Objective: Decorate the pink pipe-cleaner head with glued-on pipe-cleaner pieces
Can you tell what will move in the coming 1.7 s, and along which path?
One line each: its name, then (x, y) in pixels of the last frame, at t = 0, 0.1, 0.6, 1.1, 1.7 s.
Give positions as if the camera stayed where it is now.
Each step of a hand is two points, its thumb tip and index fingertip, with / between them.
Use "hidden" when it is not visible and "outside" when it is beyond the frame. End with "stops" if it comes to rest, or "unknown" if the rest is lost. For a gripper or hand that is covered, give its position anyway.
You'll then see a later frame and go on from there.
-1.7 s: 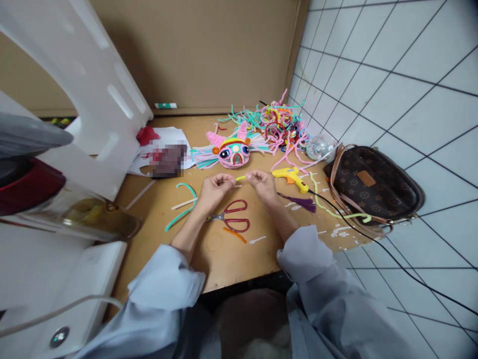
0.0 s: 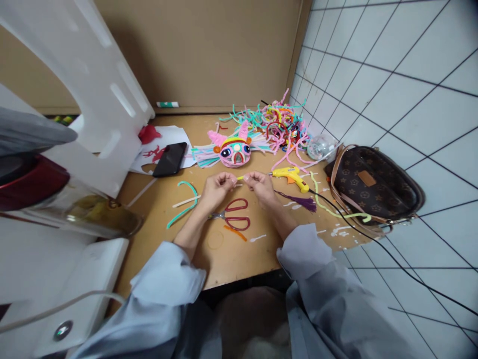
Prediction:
short yellow pipe-cleaner piece: (240, 178) (240, 177) (240, 176) (240, 182) (238, 193)
left hand: (240, 180)/(234, 184) (239, 179)/(233, 183) (237, 179)/(233, 183) (234, 183)/(232, 185) (217, 150)/(206, 149)
right hand: (242, 175)/(245, 181) (243, 175)/(246, 181) (244, 174)/(247, 180) (242, 180)/(244, 184) (248, 173)/(246, 166)

